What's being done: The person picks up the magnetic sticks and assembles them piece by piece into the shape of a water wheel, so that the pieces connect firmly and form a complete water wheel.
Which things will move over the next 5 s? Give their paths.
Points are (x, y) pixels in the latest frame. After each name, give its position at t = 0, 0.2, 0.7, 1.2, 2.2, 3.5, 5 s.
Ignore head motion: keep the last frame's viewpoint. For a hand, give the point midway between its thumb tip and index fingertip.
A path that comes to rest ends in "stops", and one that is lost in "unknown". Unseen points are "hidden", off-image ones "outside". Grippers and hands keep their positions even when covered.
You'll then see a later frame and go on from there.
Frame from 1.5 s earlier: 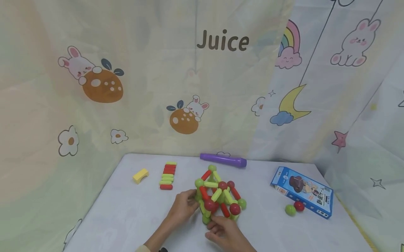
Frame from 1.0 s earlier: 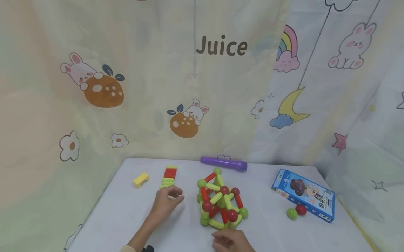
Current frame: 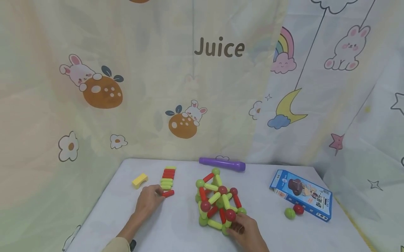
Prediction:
red and green magnetic wheel structure: (219, 201) (219, 201) (219, 201) (219, 201) (220, 202) (218, 210) (218, 202)
red magnetic stick: (168, 193) (173, 197) (205, 204) (218, 210) (219, 210) (237, 206) (236, 217)
left hand: (164, 198) (170, 199) (200, 205) (214, 210) (211, 195) (186, 189) (196, 185)
right hand: (226, 229) (226, 228) (226, 229) (226, 229) (224, 228) (244, 205) (241, 196)

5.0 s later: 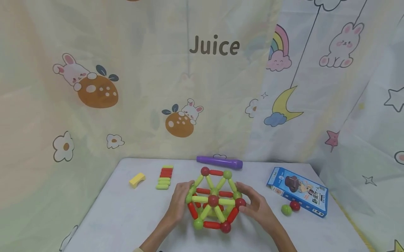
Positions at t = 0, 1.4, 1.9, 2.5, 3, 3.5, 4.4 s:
lime green magnetic stick: (162, 187) (162, 187) (162, 187) (162, 187) (165, 190) (173, 190) (208, 207)
left hand: (193, 184) (195, 192) (196, 192) (158, 188) (160, 194) (171, 190) (208, 203)
right hand: (238, 194) (235, 201) (232, 200) (235, 199) stops

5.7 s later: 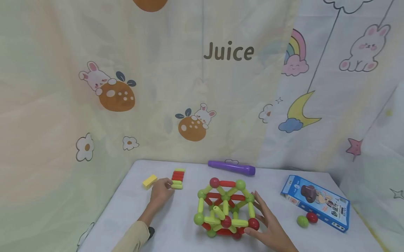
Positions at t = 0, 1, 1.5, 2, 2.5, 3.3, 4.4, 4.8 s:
lime green magnetic stick: (177, 186) (205, 191) (213, 191) stops
green magnetic ball: (302, 221) (302, 221) (302, 221) (302, 221) (303, 221) (303, 222) (231, 215) (213, 206)
left hand: (173, 190) (203, 194) (216, 198) (216, 200) (208, 205) stops
right hand: (250, 207) (250, 206) (251, 206) (254, 206) (278, 207) (302, 228) (229, 218) (215, 211)

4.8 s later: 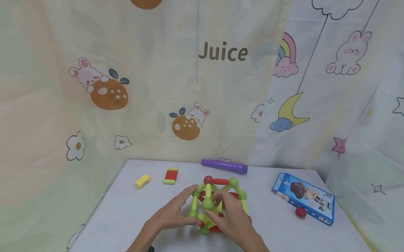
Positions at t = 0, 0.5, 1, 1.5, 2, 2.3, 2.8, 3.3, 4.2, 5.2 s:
lime green magnetic stick: (169, 182) (169, 182) (169, 182) (169, 182) (169, 182) (170, 182) (171, 182) (172, 184) (176, 207) hidden
right hand: (210, 208) (208, 206) (208, 206) (217, 207) (238, 205) stops

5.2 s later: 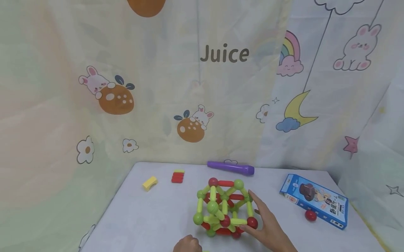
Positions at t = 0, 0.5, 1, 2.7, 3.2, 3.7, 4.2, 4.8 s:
right hand: (244, 209) (245, 209) (245, 209) outside unknown

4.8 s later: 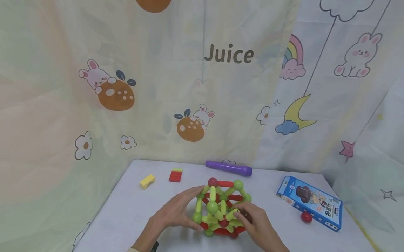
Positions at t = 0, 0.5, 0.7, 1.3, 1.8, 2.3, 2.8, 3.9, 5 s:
red magnetic stick: (174, 180) (174, 180) (174, 180) (174, 180) (174, 180) (176, 180) (176, 181) (180, 202) (188, 235)
right hand: (234, 213) (240, 205) (241, 204) (240, 208) stops

